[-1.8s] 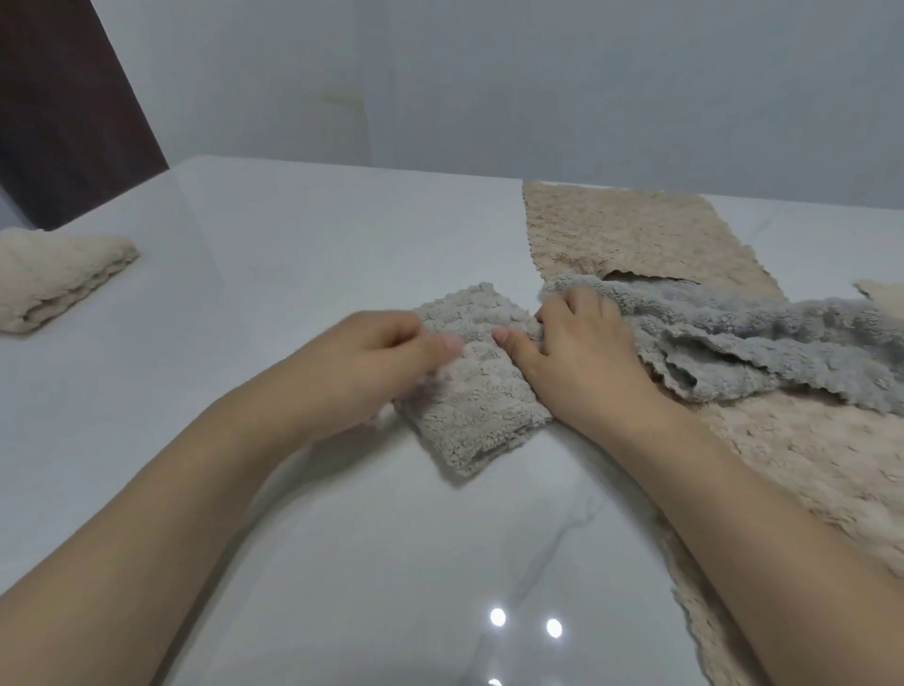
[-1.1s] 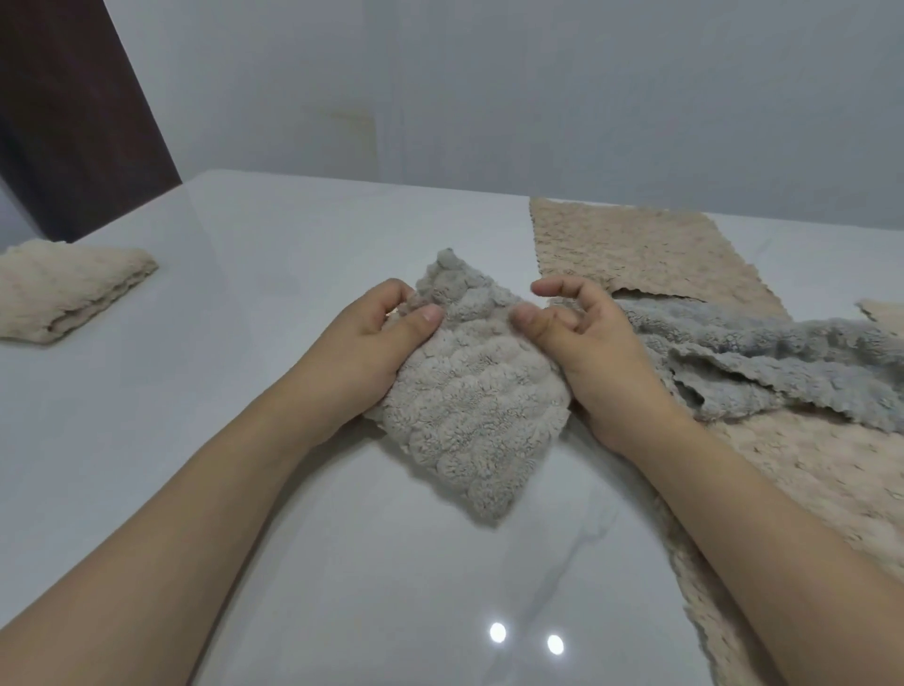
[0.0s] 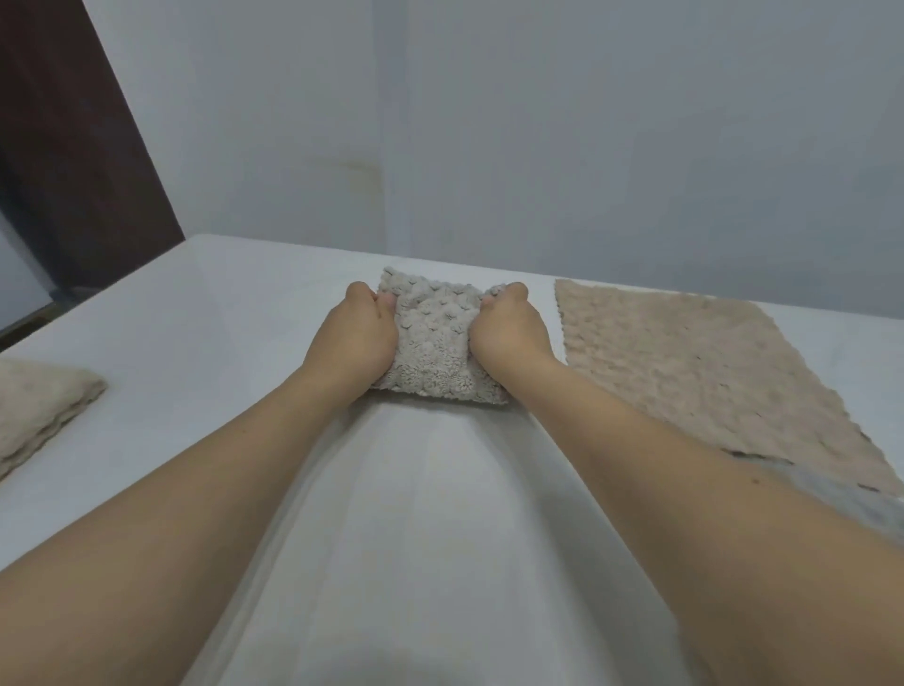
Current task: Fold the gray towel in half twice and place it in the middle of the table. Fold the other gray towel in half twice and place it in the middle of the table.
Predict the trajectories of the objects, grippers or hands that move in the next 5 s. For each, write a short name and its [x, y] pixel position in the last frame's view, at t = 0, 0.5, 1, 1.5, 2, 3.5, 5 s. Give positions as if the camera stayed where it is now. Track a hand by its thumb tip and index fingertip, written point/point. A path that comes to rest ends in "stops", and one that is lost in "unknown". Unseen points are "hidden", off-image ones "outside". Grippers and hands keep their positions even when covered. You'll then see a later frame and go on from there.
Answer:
gray textured towel: [435, 337] [445, 285] [455, 279] [461, 275] [443, 314] stops
gray textured towel: [833, 495] [833, 495] [833, 495] [833, 495] [833, 495] [701, 413] [497, 572]
left hand: [385, 286]/[375, 309] [395, 272]/[391, 274] [438, 260]/[430, 240] [440, 270]/[422, 250] [487, 351]/[466, 297] [723, 419]/[753, 439] outside
right hand: [498, 317]/[502, 304] [491, 273]/[495, 272] [489, 263]/[495, 263] [496, 254]/[512, 244] [590, 343]/[593, 306] outside [740, 622]/[690, 611]

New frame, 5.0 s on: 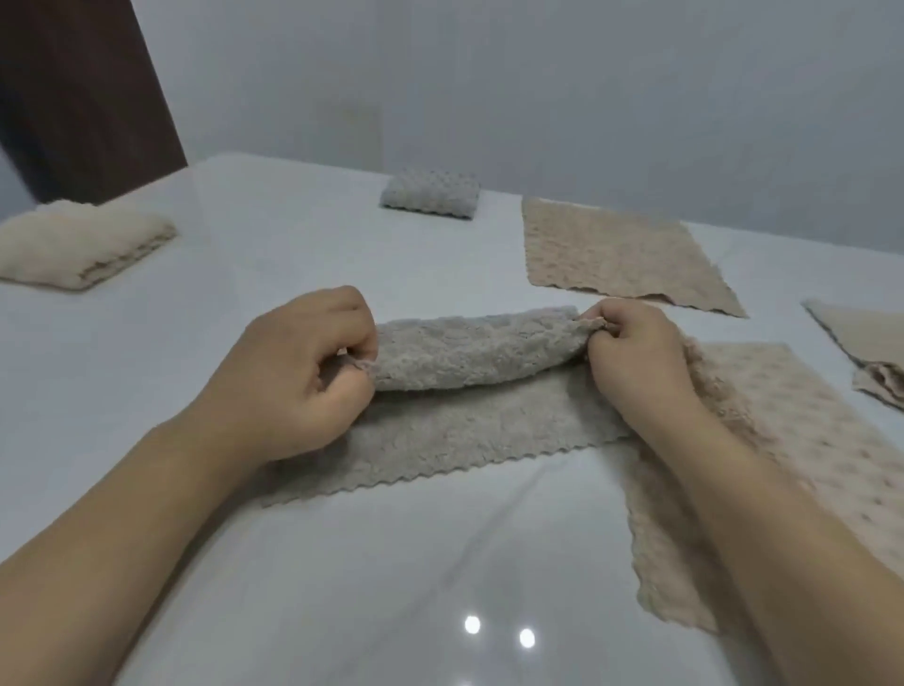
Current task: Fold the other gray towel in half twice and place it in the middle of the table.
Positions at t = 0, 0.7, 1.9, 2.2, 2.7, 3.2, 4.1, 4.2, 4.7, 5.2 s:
gray textured towel: [466, 389] [449, 382] [470, 350] [468, 356] [456, 346] [483, 339] [508, 313] [491, 349] [433, 401] [462, 378]
left hand: [354, 371]/[353, 377] [393, 437]/[407, 419] [380, 317]/[380, 322] [384, 308]/[372, 307] [383, 306]/[374, 312] [399, 332]/[398, 339] [428, 273]/[421, 280] [439, 259]/[427, 261] [344, 277]/[334, 286] [479, 399]/[427, 326]
right hand: [605, 340]/[577, 338] [541, 394]/[518, 372] [584, 329]/[562, 306] [601, 361]/[573, 362] [546, 362]/[568, 369] [603, 293]/[600, 286] [654, 186]/[647, 192] [642, 169]/[628, 165] [462, 305]/[471, 273] [476, 316]/[474, 288]

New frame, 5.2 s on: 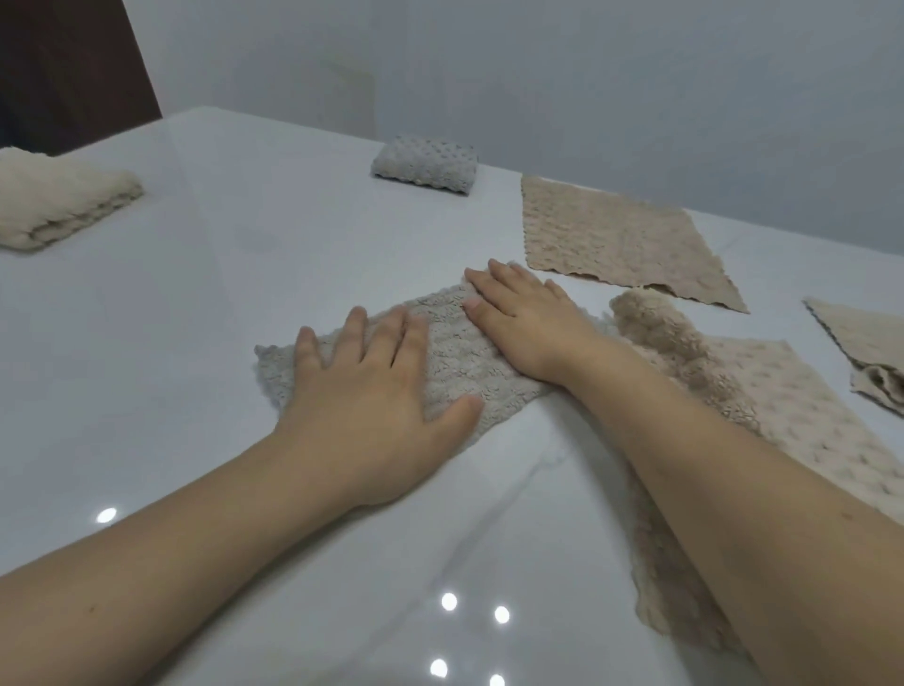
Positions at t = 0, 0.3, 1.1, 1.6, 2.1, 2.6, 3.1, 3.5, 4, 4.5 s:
gray textured towel: [452, 361] [449, 360] [421, 381] [447, 359] [452, 326] [467, 344] [469, 352] [512, 381] [496, 397] [490, 398]
left hand: [473, 388]/[419, 306] [478, 415]/[405, 316] [394, 324]/[373, 305] [363, 326]/[405, 312] [417, 271]/[394, 282] [436, 271]/[415, 295] [426, 308]/[381, 326] [477, 340]/[453, 314] [480, 297]/[459, 313] [470, 314]/[455, 329]
right hand: [471, 297]/[470, 266] [480, 294]/[483, 263] [485, 289]/[494, 248] [485, 327]/[474, 302] [525, 328]/[499, 336] [504, 314]/[500, 323] [517, 312]/[538, 336] [538, 313]/[528, 337] [532, 334]/[521, 328] [522, 333]/[521, 331]

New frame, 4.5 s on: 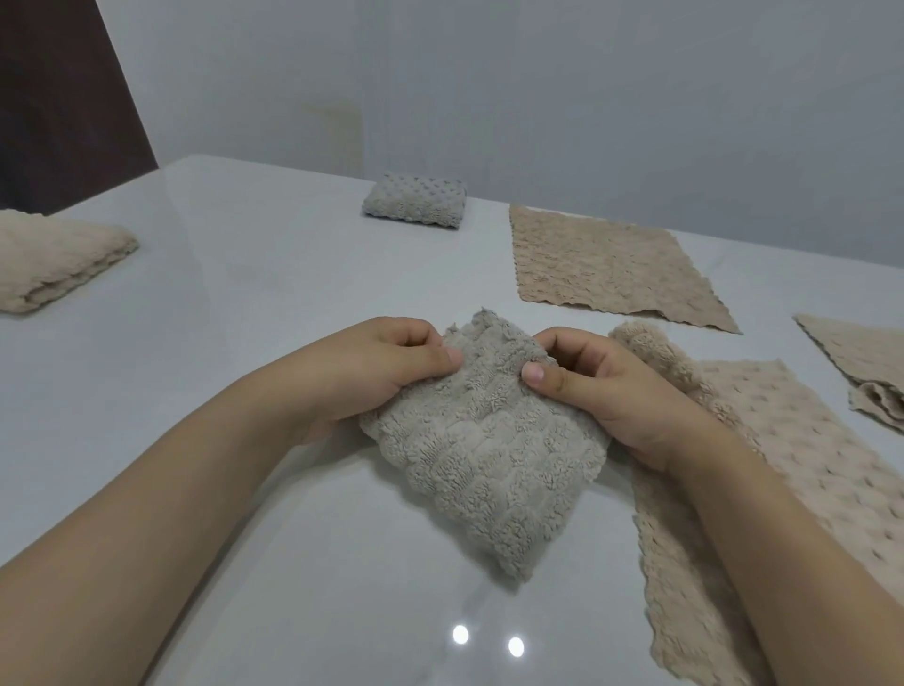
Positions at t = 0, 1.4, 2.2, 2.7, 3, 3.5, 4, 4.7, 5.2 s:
gray textured towel: [490, 441] [512, 455] [519, 426] [500, 404] [496, 399] [518, 395] [510, 388] stops
left hand: [466, 357]/[452, 373] [491, 359]/[476, 365] [471, 376]/[468, 400] [455, 344]/[415, 360] [447, 346]/[416, 326] [537, 469]/[482, 418] [436, 444]/[454, 415] [443, 414]/[454, 377] [479, 391]/[461, 407]
right hand: [518, 374]/[517, 372] [526, 360]/[504, 358] [529, 331]/[563, 366] [534, 327]/[573, 358] [524, 327]/[522, 339] [540, 335]/[562, 352] [536, 338]/[559, 353] [540, 336]/[561, 353] [547, 333]/[573, 365]

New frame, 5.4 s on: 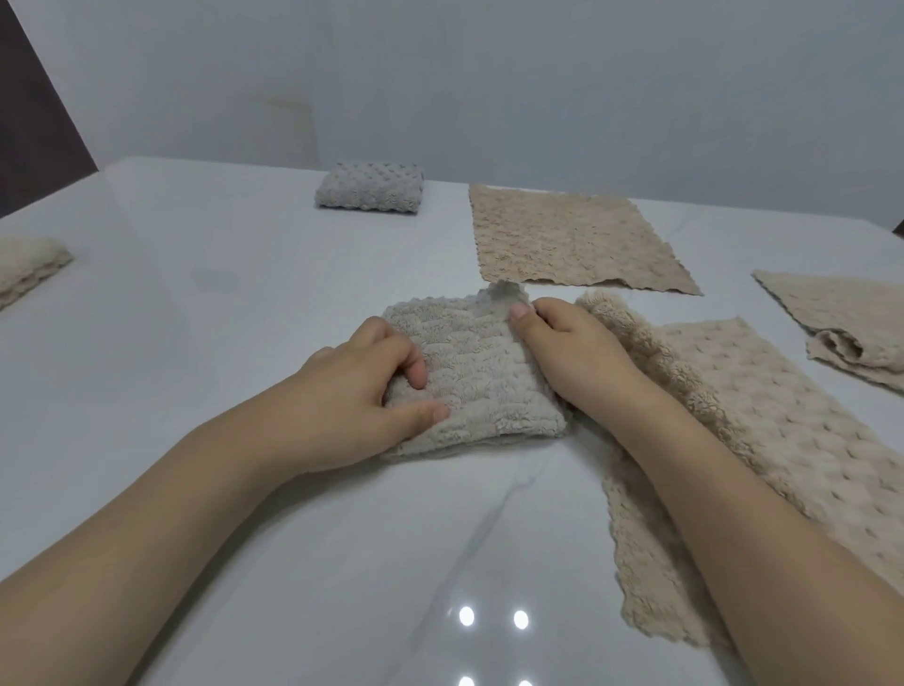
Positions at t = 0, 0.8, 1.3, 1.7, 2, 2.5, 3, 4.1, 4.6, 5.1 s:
gray textured towel: [473, 372] [447, 421] [438, 371] [439, 379] [383, 427] [288, 530] [245, 605] [216, 664] [215, 665] [264, 525]
left hand: [450, 408]/[420, 393] [431, 325]/[416, 358] [392, 277]/[410, 314] [381, 297]/[378, 318] [324, 332]/[306, 367] [233, 409]/[201, 442] [196, 451]/[143, 498] [178, 484]/[121, 528] [175, 488]/[112, 532] [299, 345]/[271, 315]
right hand: [513, 299]/[540, 343] [463, 358]/[468, 292] [496, 292]/[494, 307] [491, 293]/[485, 308] [442, 329]/[446, 356] [370, 406]/[384, 445] [342, 458]/[359, 491] [320, 503]/[360, 526] [321, 496]/[347, 526] [523, 334]/[504, 306]

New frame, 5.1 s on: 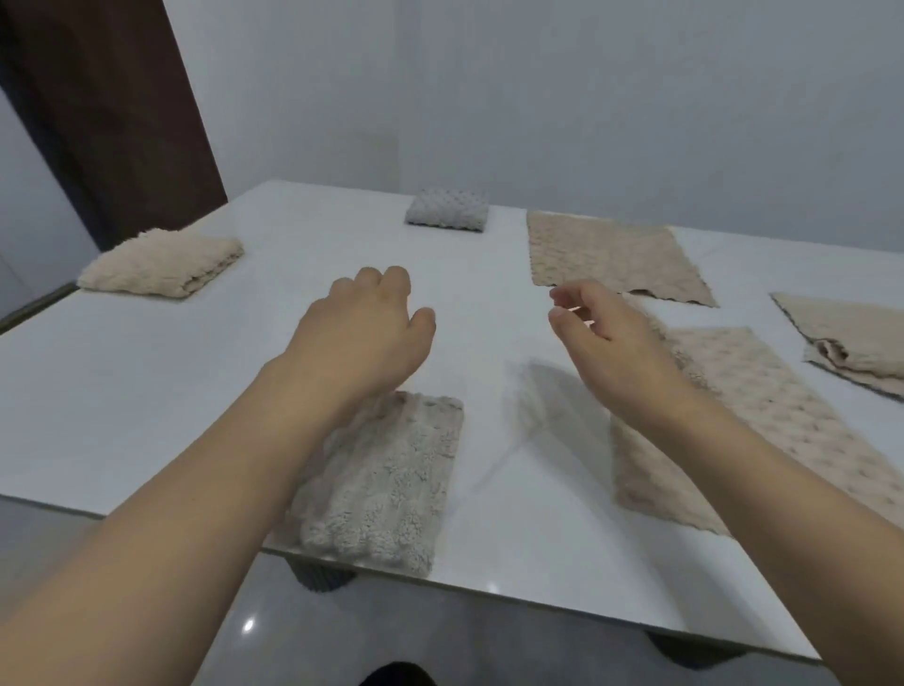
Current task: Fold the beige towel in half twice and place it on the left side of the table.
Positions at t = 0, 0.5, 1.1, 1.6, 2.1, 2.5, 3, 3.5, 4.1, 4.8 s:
beige textured towel: [756, 424] [741, 452] [705, 425] [693, 442] [749, 461] [742, 460] [743, 459] [744, 465] [803, 184] [703, 364]
left hand: [423, 302]/[401, 287] [657, 296]/[644, 280] [650, 302]/[649, 313] [643, 311]/[638, 319] [654, 339]/[643, 345] [649, 327]/[643, 342] [638, 320]/[644, 347] [626, 329]/[633, 352] [820, 168]/[786, 192] [677, 322]/[668, 348]
right hand: [560, 305]/[549, 289] [779, 319]/[760, 301] [721, 318]/[744, 333] [717, 322]/[735, 339] [728, 299]/[746, 329] [719, 315]/[726, 330] [729, 334]/[740, 334] [731, 327]/[730, 333] [854, 173]/[852, 164] [749, 299]/[732, 310]

